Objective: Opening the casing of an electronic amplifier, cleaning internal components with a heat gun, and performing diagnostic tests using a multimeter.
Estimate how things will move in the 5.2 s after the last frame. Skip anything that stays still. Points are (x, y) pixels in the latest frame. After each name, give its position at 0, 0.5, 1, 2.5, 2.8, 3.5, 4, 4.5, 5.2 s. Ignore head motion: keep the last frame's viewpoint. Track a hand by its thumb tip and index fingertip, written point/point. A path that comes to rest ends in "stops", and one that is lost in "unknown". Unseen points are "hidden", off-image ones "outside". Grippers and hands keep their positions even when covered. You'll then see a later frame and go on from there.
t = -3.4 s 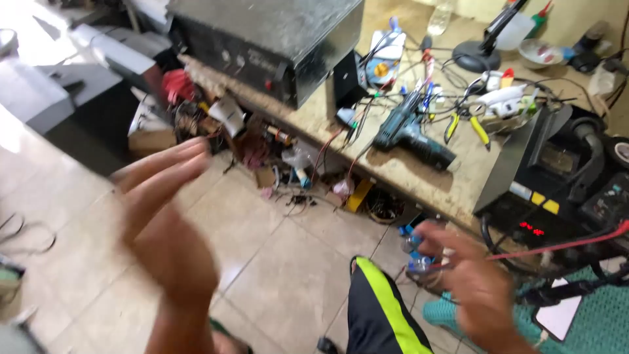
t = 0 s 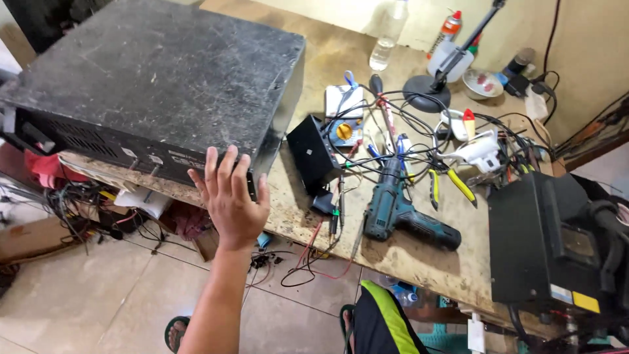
teal cordless drill: (395, 208) (395, 208) (406, 229) (432, 260) (432, 260) (432, 260) (432, 260) (432, 260) (415, 255)
small black box with cables: (313, 152) (312, 149) (314, 138) (247, 25) outside (277, 112) (291, 182) (308, 165) (307, 166)
tangled black cable: (403, 123) (403, 123) (403, 123) (403, 123) (414, 118) (430, 133) (411, 121) (407, 129) (414, 139)
left hand: (261, 175)/(247, 156) (337, 178)/(308, 149) (333, 145)/(296, 127) (256, 19)/(214, 10) outside unknown

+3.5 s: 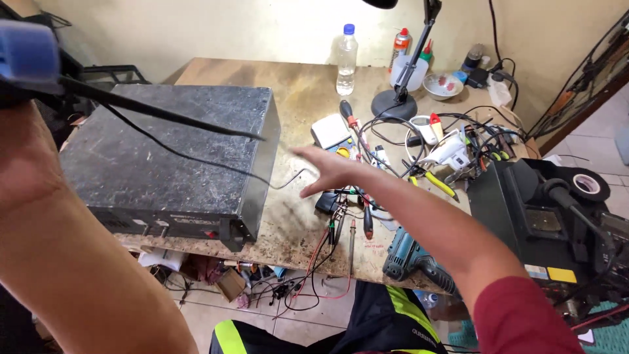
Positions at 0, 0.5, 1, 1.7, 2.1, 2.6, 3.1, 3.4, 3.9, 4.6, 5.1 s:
teal cordless drill: (411, 256) (411, 256) (411, 256) (397, 250) (436, 242) (379, 192) (164, 130) (169, 129) (125, 42) (87, 2) outside
small black box with cables: (247, 160) (272, 211) (297, 191) stops
tangled black cable: (388, 143) (376, 134) (374, 140) (377, 136) stops
right hand: (301, 196)/(288, 152) (366, 122)/(366, 118) (380, 150)/(387, 118) (419, 273)/(423, 228) (443, 269)/(442, 262) (384, 224)/(380, 245) (197, 192)/(208, 219) (193, 185)/(221, 209) (161, 112)/(204, 134) (139, 90)/(198, 116) (176, 47)/(215, 79)

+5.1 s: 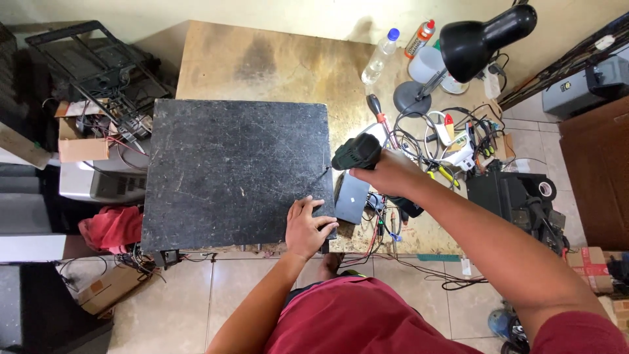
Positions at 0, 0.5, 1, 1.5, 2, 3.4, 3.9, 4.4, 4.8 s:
teal cordless drill: (361, 155) (358, 155) (360, 144) (368, 142) (361, 96) (354, 97) (358, 81) (345, 77) (328, 121)
left hand: (336, 225)/(333, 222) (337, 224)/(334, 221) (336, 220)/(329, 208) (332, 183)/(327, 165) (334, 181)/(329, 162) (335, 182)/(330, 164) (334, 183)/(330, 164) (336, 184)/(331, 162) (244, 202)/(232, 186)
right hand: (347, 168)/(363, 178) (344, 166)/(362, 181) (347, 164)/(362, 179) (354, 159)/(368, 173) (347, 113)/(358, 124) (337, 118)/(353, 124) (347, 101)/(356, 110) (336, 98)/(348, 106) (314, 137)/(324, 151)

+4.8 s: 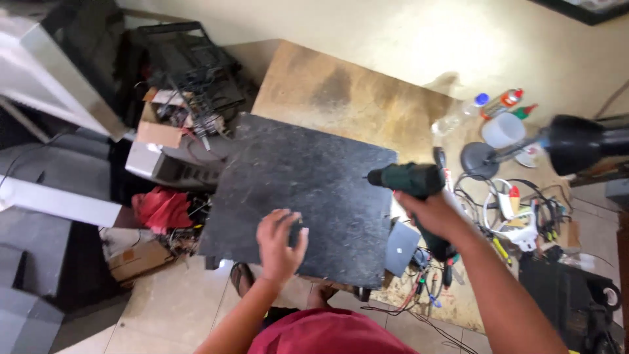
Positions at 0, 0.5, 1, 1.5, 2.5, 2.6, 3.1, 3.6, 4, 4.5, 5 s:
teal cordless drill: (413, 182) (212, 246) (196, 244) (180, 241) (138, 245) (143, 246) (151, 177) (155, 168) (151, 165) (165, 152) (199, 112)
left hand: (301, 231)/(296, 215) (217, 253)/(196, 241) (207, 248)/(197, 239) (204, 244)/(197, 241) (200, 246)/(196, 239) (199, 247)/(197, 241) (203, 249)/(201, 240) (209, 244)/(208, 240) (234, 180)/(223, 169) (231, 173)/(229, 166) (234, 173)/(229, 165)
right hand: (395, 195)/(400, 210) (233, 263)/(244, 277) (223, 263)/(229, 266) (213, 258)/(222, 260) (168, 268)/(200, 265) (174, 267)/(202, 268) (206, 189)/(221, 200) (208, 181)/(222, 191) (205, 181)/(222, 186) (215, 169)/(230, 169) (232, 127)/(246, 134)

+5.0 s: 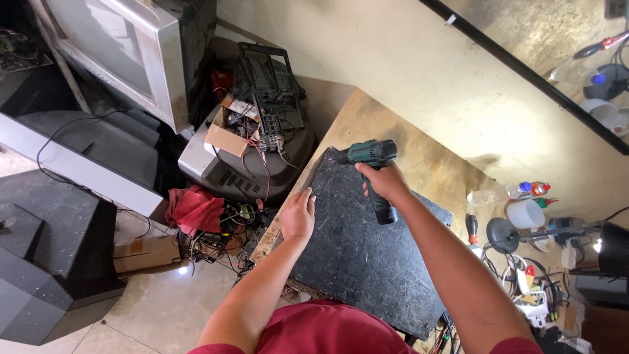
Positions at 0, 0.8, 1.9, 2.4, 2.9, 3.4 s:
teal cordless drill: (372, 156) (365, 138) (493, 316) outside outside outside
scratched black amplifier lid: (362, 242) (362, 242) (362, 242) (362, 242) (362, 242) (381, 246)
right hand: (356, 165)/(359, 173) (353, 155)/(359, 162) (497, 321)/(495, 329) outside (485, 350)/(503, 347) (443, 278)/(440, 287)

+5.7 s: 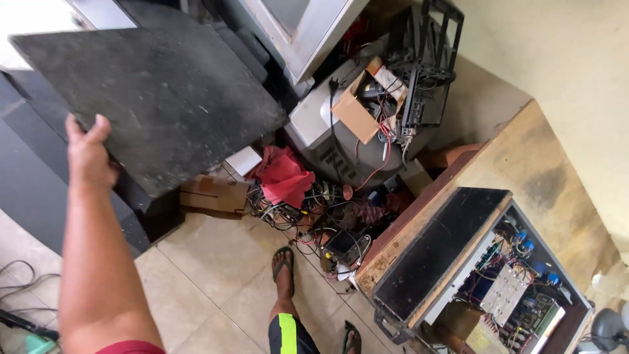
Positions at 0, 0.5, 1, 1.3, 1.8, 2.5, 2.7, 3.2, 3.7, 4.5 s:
scratched black amplifier lid: (157, 98) (189, 88) (206, 96) (232, 94) stops
left hand: (103, 115)/(83, 107) (150, 108)/(125, 111) (154, 135)/(141, 133) (238, 180)/(250, 187) (480, 314)/(484, 299) (471, 302)/(469, 290) (478, 305)/(476, 293) (492, 312)/(487, 297) (509, 322)/(482, 290) (518, 323)/(526, 284)

